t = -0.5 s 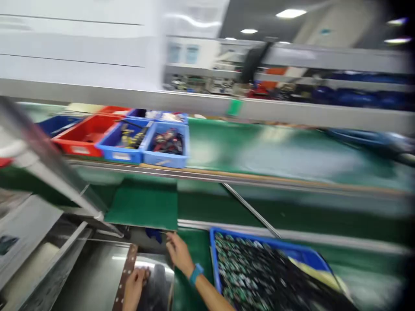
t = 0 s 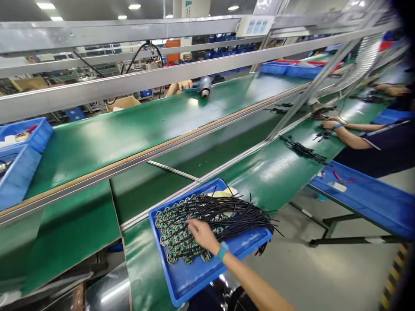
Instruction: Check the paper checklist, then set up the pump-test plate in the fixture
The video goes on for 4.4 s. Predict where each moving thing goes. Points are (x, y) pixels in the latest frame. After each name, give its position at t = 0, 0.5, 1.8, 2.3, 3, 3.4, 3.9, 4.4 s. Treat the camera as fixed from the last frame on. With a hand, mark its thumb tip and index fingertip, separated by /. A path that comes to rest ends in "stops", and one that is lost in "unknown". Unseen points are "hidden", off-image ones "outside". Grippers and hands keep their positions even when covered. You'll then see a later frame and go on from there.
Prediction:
white and yellow checklist papers: (224, 194) (221, 195) (236, 191) (177, 295) outside outside outside outside
right hand: (190, 224)/(185, 223) (229, 191)/(232, 191) (262, 184)/(258, 186) (186, 252)/(178, 259) (172, 265)/(166, 264) (169, 271)/(163, 267) (168, 272)/(162, 269) (170, 268)/(164, 266)

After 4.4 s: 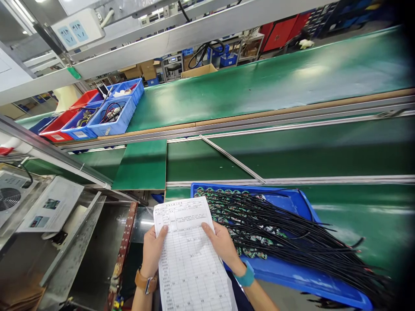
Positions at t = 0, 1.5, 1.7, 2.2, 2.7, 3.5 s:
white and yellow checklist papers: (190, 257) (190, 258) (190, 258) (189, 256) (186, 250) (145, 186)
left hand: (168, 226)/(170, 224) (167, 227)/(168, 224) (167, 226)/(169, 226) (167, 226)/(169, 225) (162, 226)/(166, 221) (108, 185)/(123, 185)
right hand: (203, 224)/(197, 220) (203, 224)/(196, 219) (202, 224)/(195, 220) (202, 223)/(195, 219) (197, 219)/(192, 215) (137, 170)/(142, 174)

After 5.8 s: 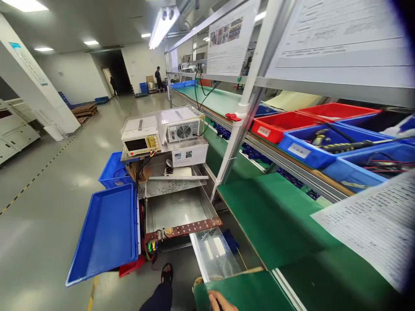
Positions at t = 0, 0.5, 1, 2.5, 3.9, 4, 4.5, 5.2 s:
pump-test plate with fan and metal bar: (180, 174) (180, 174) (177, 170) hidden (181, 204) (181, 204) (181, 203) (180, 194)

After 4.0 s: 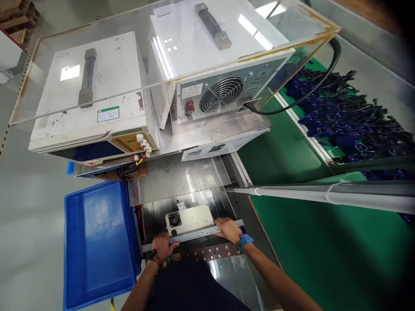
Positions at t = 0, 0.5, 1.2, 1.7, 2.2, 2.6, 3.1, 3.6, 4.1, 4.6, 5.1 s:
pump-test plate with fan and metal bar: (190, 221) (191, 224) (191, 227) (187, 236) (180, 244) (181, 245) (182, 250) (185, 255) (182, 257) (178, 257) (172, 261)
left hand: (178, 241)/(169, 238) (179, 247)/(166, 243) (174, 259)/(158, 252) (170, 275)/(150, 263) (164, 280)/(148, 271) (162, 279)/(148, 273) (157, 281)/(147, 265) (151, 285)/(149, 268) (146, 283)/(149, 271) (153, 304)/(138, 290) outside/(131, 305)
right hand: (213, 232)/(217, 227) (216, 233)/(219, 230) (221, 244)/(223, 237) (219, 264)/(222, 254) (189, 246)/(187, 225) (199, 243)/(199, 247) (213, 239)/(218, 213) (213, 245)/(209, 226) (199, 252)/(195, 243) (215, 236)/(212, 235) (202, 259)/(211, 271)

